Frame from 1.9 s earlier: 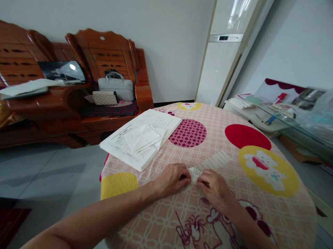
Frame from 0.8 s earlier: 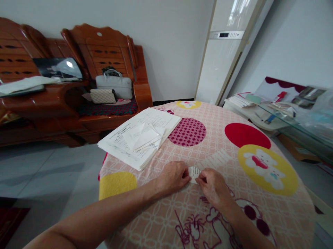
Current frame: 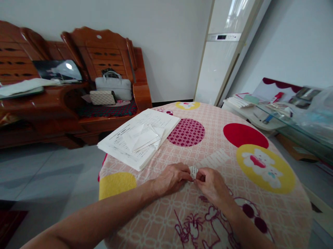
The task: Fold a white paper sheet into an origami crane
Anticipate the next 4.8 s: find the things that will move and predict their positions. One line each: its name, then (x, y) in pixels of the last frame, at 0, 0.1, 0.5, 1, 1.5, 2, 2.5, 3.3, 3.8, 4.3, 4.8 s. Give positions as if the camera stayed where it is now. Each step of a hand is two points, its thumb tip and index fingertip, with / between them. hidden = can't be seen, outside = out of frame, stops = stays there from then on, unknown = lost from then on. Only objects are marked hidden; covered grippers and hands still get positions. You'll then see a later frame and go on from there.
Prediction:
folded white origami paper: (194, 172) (194, 172) (197, 175) (191, 173) (190, 173) (192, 172) (193, 175) (193, 166) (190, 167) (186, 182) (186, 183)
left hand: (188, 179)/(193, 183) (188, 179)/(193, 184) (187, 180)/(193, 183) (182, 182)/(184, 188) (176, 181)/(178, 187) (189, 177)/(192, 167) (188, 177)/(191, 168) (191, 163)/(189, 164) (192, 163)/(189, 168) (190, 182)/(184, 182) (192, 183)/(193, 177)
right hand: (198, 180)/(198, 183) (199, 180)/(198, 183) (206, 181)/(204, 183) (198, 182)/(197, 184) (197, 182)/(193, 186) (197, 181)/(196, 186) (198, 170)/(194, 165) (193, 166)/(191, 164) (190, 167)/(188, 175) (203, 166)/(203, 160) (199, 178)/(195, 181)

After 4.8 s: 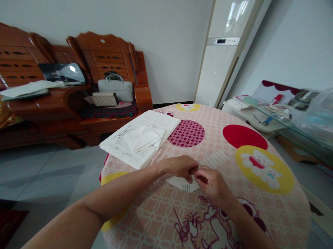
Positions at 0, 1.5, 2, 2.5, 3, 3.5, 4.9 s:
folded white origami paper: (186, 183) (191, 180) (191, 180) (190, 179) (189, 180) (190, 180) (187, 181)
left hand: (191, 183)/(192, 177) (187, 187)/(187, 189) (188, 187)/(190, 189) (184, 183)/(185, 186) (184, 183)/(183, 186) (183, 184)/(189, 183) (179, 182)/(185, 183)
right hand: (198, 178)/(195, 181) (197, 186)/(197, 193) (196, 186)/(197, 193) (196, 182)/(196, 188) (196, 182)/(196, 187) (196, 182)/(196, 186) (192, 183)/(192, 186)

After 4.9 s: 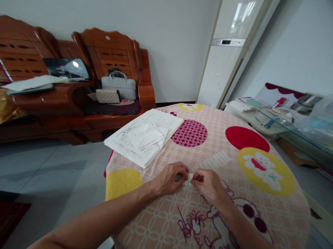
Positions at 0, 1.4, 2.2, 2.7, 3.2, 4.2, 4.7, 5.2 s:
folded white origami paper: (189, 179) (190, 178) (196, 159) (196, 154) (196, 156) (195, 160) (192, 162) (187, 168)
left hand: (181, 181)/(188, 182) (185, 178)/(192, 170) (199, 157)/(193, 159) (198, 152)/(195, 154) (198, 154)/(191, 157) (196, 148)/(192, 155) (201, 157)/(194, 157) (188, 133)/(189, 138)
right hand: (194, 182)/(194, 184) (197, 183)/(196, 183) (199, 159)/(201, 166) (199, 151)/(198, 157) (197, 153)/(197, 159) (193, 160)/(194, 164) (191, 162)/(189, 163) (186, 167)/(187, 171)

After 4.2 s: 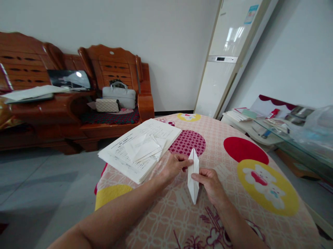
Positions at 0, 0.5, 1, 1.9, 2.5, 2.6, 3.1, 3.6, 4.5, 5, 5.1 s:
folded white origami paper: (194, 175) (190, 177) (185, 184) (188, 168) (186, 163) (188, 166) (195, 169) stops
left hand: (194, 161)/(190, 169) (199, 172)/(192, 171) (186, 146)/(187, 151) (193, 162)/(188, 164) (191, 157)/(186, 161) (193, 160)/(187, 164) (197, 167)/(194, 163) (198, 167)/(190, 160) (199, 169)/(194, 170) stops
right hand: (192, 175)/(192, 179) (189, 177)/(188, 178) (184, 182)/(185, 187) (190, 174)/(187, 182) (185, 183)/(184, 193) (191, 174)/(187, 183) (200, 168)/(197, 176) (200, 169)/(197, 176) (200, 170)/(199, 176) (202, 171)/(198, 175) (202, 171)/(197, 174)

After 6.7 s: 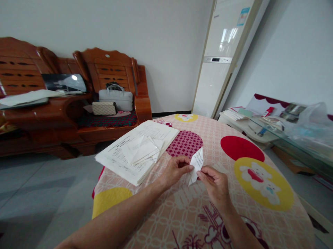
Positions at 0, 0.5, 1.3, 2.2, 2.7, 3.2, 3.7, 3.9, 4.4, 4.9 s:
folded white origami paper: (196, 166) (195, 165) (195, 170) (195, 175) (195, 175) (198, 176) (191, 184) (191, 184) (189, 186) (197, 176)
left hand: (195, 168)/(194, 167) (196, 169)/(194, 169) (197, 169)/(194, 172) (196, 170)/(190, 176) (197, 173)/(192, 179) (199, 173)/(194, 175) (190, 160)/(188, 167) (196, 171)/(194, 169) (196, 169)/(191, 173) (196, 165)/(194, 174)
right hand: (199, 173)/(198, 177) (200, 173)/(196, 174) (199, 171)/(196, 169) (196, 172)/(196, 178) (197, 171)/(197, 176) (197, 173)/(196, 176) (190, 181)/(191, 185) (190, 180)/(192, 186) (189, 182)/(192, 189) (197, 172)/(197, 176)

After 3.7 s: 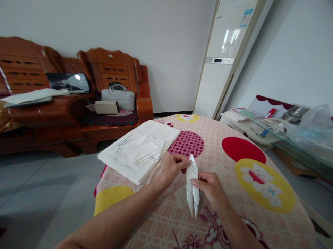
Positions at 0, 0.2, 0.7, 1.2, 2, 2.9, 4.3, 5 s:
folded white origami paper: (193, 184) (192, 184) (190, 186) (198, 176) (199, 174) (200, 173) (198, 176) (197, 179)
left hand: (192, 161)/(189, 167) (198, 171)/(195, 170) (197, 169)/(192, 173) (197, 165)/(195, 174) (202, 176)/(194, 179) (195, 176)/(192, 178) (199, 169)/(192, 175) (198, 168)/(194, 170)
right hand: (192, 181)/(192, 185) (191, 180)/(193, 186) (190, 182)/(193, 189) (198, 172)/(198, 176) (199, 169)/(199, 177) (199, 170)/(199, 174) (196, 175)/(195, 178) (194, 177)/(195, 181)

